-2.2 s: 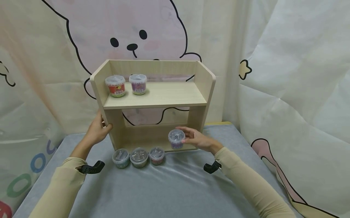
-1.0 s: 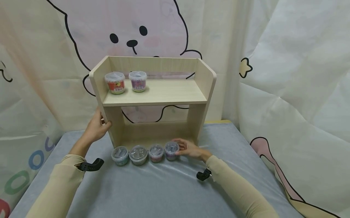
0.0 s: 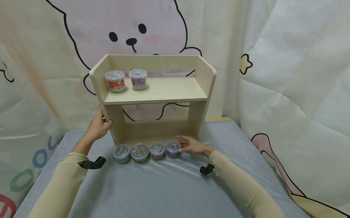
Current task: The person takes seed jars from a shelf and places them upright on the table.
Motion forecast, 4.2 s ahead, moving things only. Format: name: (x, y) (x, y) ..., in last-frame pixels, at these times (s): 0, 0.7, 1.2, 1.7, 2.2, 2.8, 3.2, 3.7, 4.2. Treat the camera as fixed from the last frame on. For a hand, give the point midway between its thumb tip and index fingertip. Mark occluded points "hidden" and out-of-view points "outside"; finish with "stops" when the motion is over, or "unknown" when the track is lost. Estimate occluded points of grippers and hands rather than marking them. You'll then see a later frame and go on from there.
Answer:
right hand: (179, 145) (178, 130) (161, 97) (152, 84) (149, 76) (143, 73) (141, 74) stops

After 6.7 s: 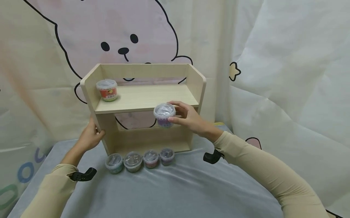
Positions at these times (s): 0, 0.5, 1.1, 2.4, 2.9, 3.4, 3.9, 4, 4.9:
clear seed jar with purple label: (165, 115) (176, 129) (181, 137) (182, 149) (182, 153) stops
right hand: (169, 112) (181, 126) (186, 136) (188, 148) (187, 152) (187, 152) (192, 144) (193, 143) (173, 120)

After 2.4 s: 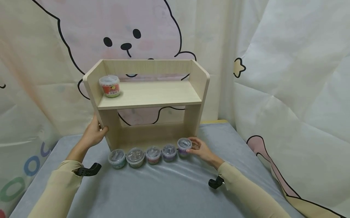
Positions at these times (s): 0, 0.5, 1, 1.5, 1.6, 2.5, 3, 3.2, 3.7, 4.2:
right hand: (190, 146) (189, 150) (190, 149) (194, 142) (195, 141) (175, 117) (156, 105) (150, 100) (139, 91) (131, 88)

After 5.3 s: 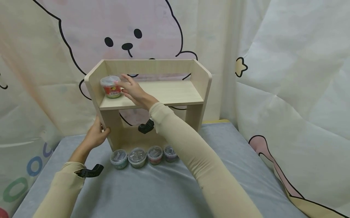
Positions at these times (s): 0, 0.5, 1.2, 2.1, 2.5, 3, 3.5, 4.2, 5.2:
clear seed jar with red label: (111, 87) (110, 90) (109, 91) (113, 94) (124, 97) (141, 101) (157, 112) (185, 125) (202, 141)
right hand: (119, 78) (115, 84) (113, 85) (117, 88) (126, 92) (144, 97) (163, 109) (189, 123) (207, 140)

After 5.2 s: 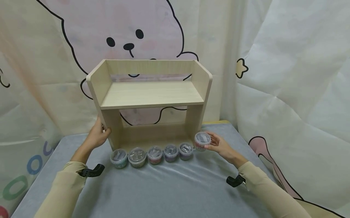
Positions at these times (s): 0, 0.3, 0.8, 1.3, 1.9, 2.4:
clear seed jar with red label: (202, 141) (203, 143) (202, 148) stops
right hand: (207, 140) (208, 142) (207, 147) stops

